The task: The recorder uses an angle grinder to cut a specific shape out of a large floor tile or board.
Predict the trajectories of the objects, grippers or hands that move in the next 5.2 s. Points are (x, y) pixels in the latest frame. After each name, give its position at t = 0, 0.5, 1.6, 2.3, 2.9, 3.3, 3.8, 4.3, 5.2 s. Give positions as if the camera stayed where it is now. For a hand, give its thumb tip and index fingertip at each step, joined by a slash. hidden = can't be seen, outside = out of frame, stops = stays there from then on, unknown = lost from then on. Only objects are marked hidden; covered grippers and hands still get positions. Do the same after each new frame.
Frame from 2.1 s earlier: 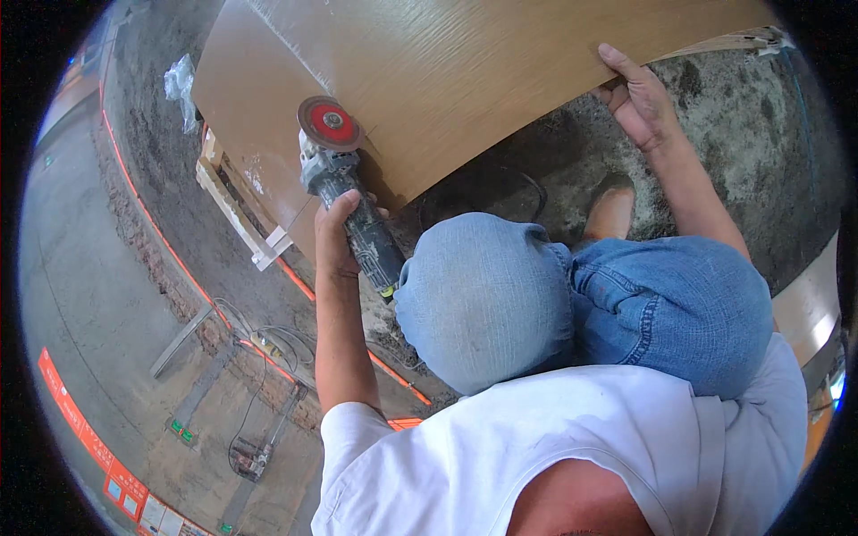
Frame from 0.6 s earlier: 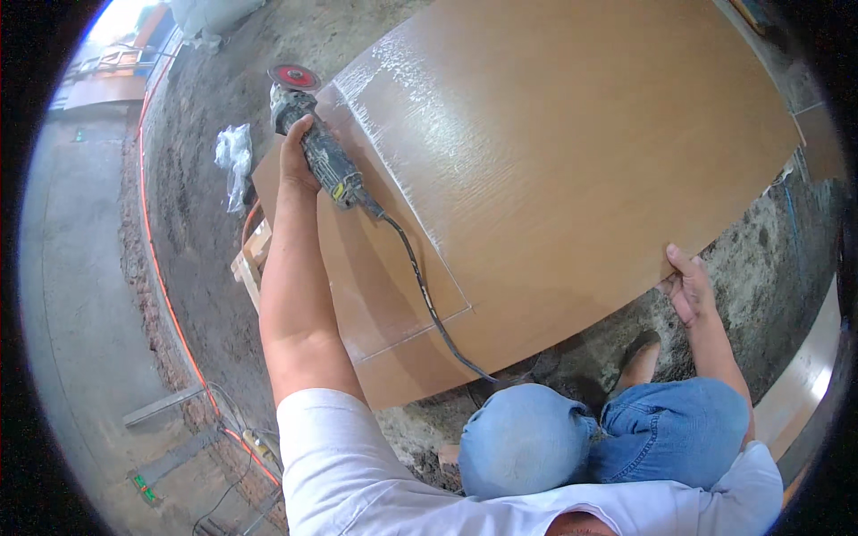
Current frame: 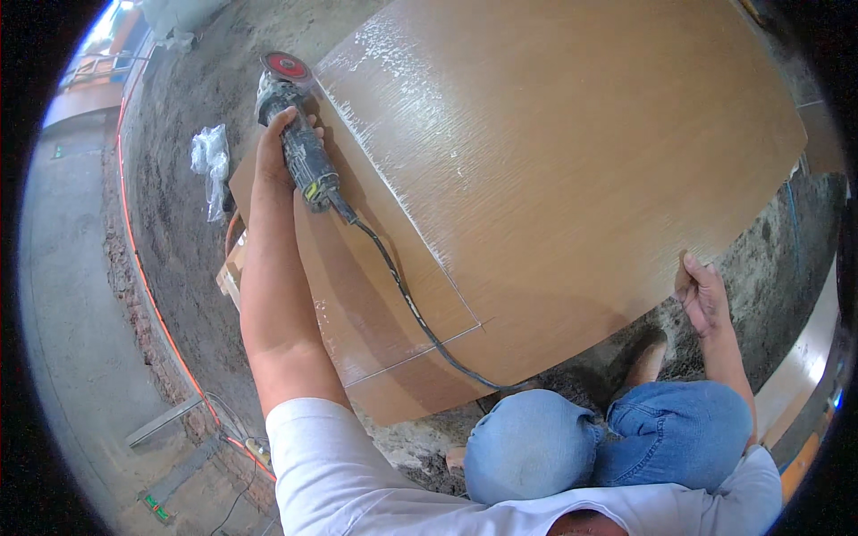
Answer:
angle grinder with red disc: (296, 134) (302, 130) (306, 138) (312, 153) (319, 165) (322, 176) (327, 181) (334, 196) (345, 216)
left hand: (294, 110)/(305, 110) (300, 105)/(307, 109) (307, 110)/(313, 118) (313, 125)/(320, 133) (320, 138)/(327, 147) (324, 150)/(331, 157) (330, 157)/(336, 164) (336, 171)/(342, 174) (348, 190)/(354, 194)

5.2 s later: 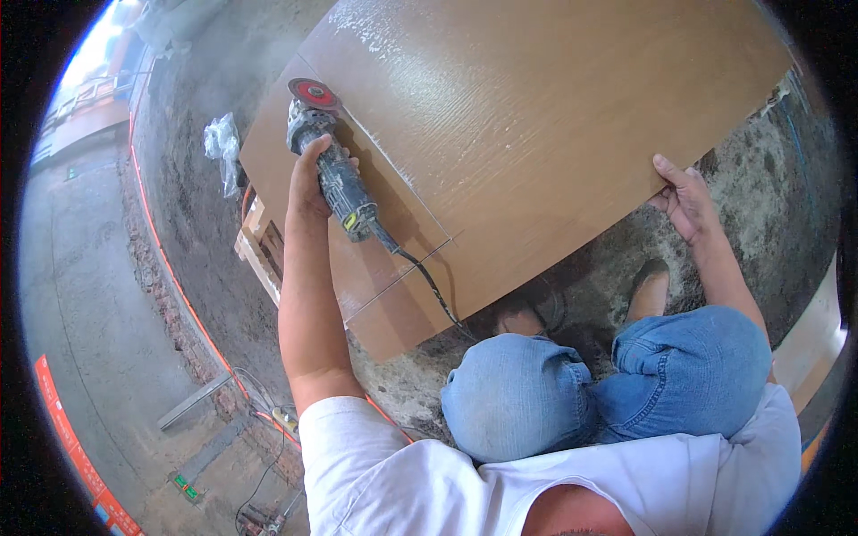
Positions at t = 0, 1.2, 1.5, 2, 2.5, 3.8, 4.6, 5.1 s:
angle grinder with red disc: (330, 162) (340, 180) (344, 188) (351, 194) (357, 204) (371, 225) (380, 240) (390, 252)
left hand: (328, 139)/(337, 144) (339, 158)/(350, 164) (344, 167)/(355, 172) (349, 174)/(360, 179) (356, 183)/(367, 189) (370, 208)/(381, 211) (380, 223)/(390, 224) (391, 242)/(402, 243)

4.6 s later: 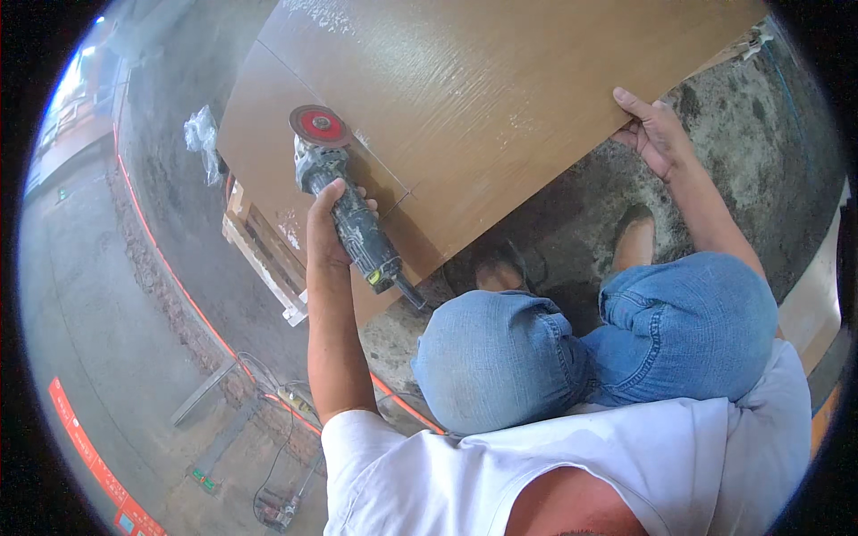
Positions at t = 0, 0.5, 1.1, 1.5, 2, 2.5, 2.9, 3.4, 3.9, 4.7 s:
angle grinder with red disc: (342, 201) (351, 212) (361, 225) (368, 228) (342, 255) (242, 213) (246, 68) (362, 17) (368, 10) (352, 73)
brown rectangular tile offcut: (275, 154) (275, 154) (275, 154) (275, 154) (275, 154) (275, 154) (275, 154) (283, 177) (253, 239) (274, 249)
left hand: (339, 184)/(351, 186) (350, 201)/(364, 202) (358, 210)/(374, 211) (364, 215)/(382, 218) (337, 253)/(353, 238) (177, 223)/(200, 172) (259, 202)/(266, 204) (259, 206)/(281, 201) (226, 278)/(237, 268) (246, 295)/(250, 307)
right hand: (617, 92)/(610, 91) (618, 93)/(610, 92) (618, 92)/(611, 91) (616, 93)/(609, 92) (621, 89)/(614, 91) (337, 193)/(323, 122) (296, 130)/(321, 67) (408, 91)/(441, 61) (408, 66)/(441, 45) (346, 100)/(383, 79)

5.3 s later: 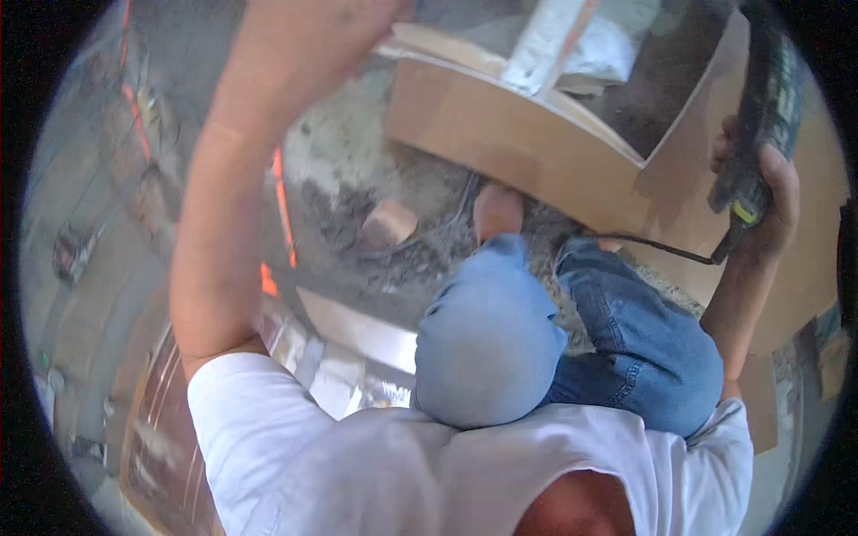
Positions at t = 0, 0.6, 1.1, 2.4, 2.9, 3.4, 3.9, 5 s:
angle grinder with red disc: (767, 100) (665, 309) (446, 372) (406, 112) (409, 111) (412, 108) (410, 110) (407, 117)
left hand: outside (546, 405)/(537, 355) (472, 369)/(476, 356) (421, 120)/(429, 103) (421, 116)/(429, 102) (423, 113)/(428, 100) (424, 112)/(427, 99) (419, 122)/(419, 116)
right hand: (763, 150)/(732, 119) (616, 411)/(632, 354) (432, 460)/(465, 398) (370, 186)/(413, 167) (372, 184)/(416, 164) (372, 183)/(409, 168) (371, 186)/(405, 174) (366, 192)/(403, 175)

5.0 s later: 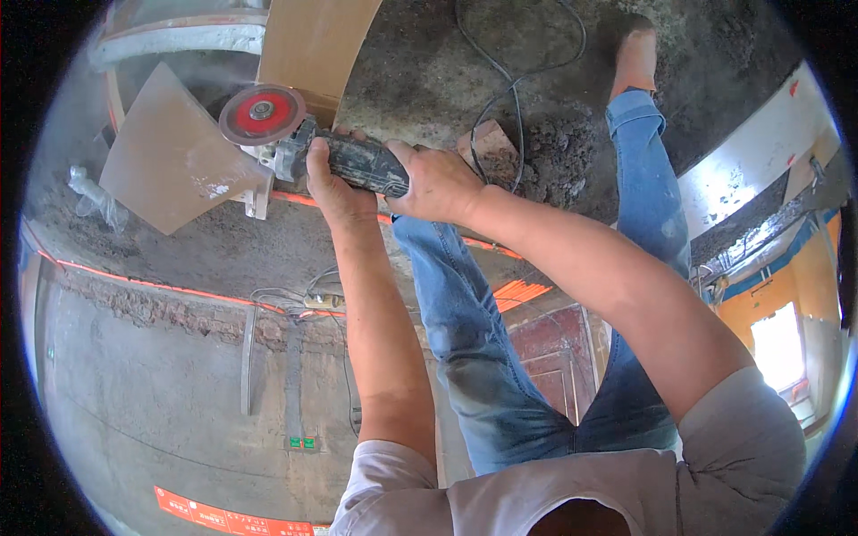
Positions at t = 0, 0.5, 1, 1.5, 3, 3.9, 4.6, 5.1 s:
angle grinder with red disc: (319, 150) (324, 155) (331, 160) (335, 162) (333, 164) (292, 152) (291, 150) (298, 154)
left hand: (319, 144)/(329, 134) (325, 148)/(335, 139) (335, 154)/(344, 140) (339, 157)/(351, 145) (337, 158)/(345, 145) (292, 143)/(299, 133) (291, 140)/(301, 130) (300, 142)/(310, 134)
right hand: (388, 200)/(395, 153) (398, 206)/(402, 156) (406, 209)/(408, 163) (408, 212)/(410, 163) (411, 213)/(410, 164) (369, 207)/(374, 157) (372, 204)/(375, 160) (376, 209)/(384, 165)

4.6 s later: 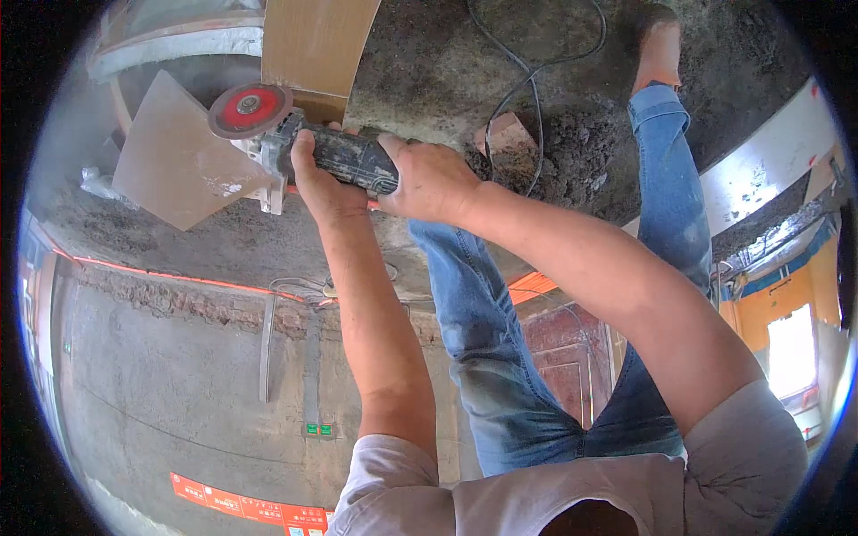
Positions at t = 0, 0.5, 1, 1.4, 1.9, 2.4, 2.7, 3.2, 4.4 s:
angle grinder with red disc: (307, 145) (315, 149) (323, 147) (333, 150) (345, 154) (365, 161) (355, 155) (371, 153) (296, 183)
left hand: (306, 135)/(316, 124) (316, 137)/(326, 128) (322, 136)/(334, 129) (333, 141)/(345, 134) (347, 146)/(358, 136) (367, 154)/(379, 144) (357, 151)/(375, 141) (373, 146)/(388, 140) (286, 168)/(322, 143)
right hand: (390, 197)/(392, 152) (393, 202)/(402, 158) (401, 202)/(411, 162) (411, 208)/(417, 162) (423, 212)/(428, 168) (439, 219)/(446, 167) (425, 218)/(433, 167) (438, 209)/(447, 171) (392, 371)/(425, 260)

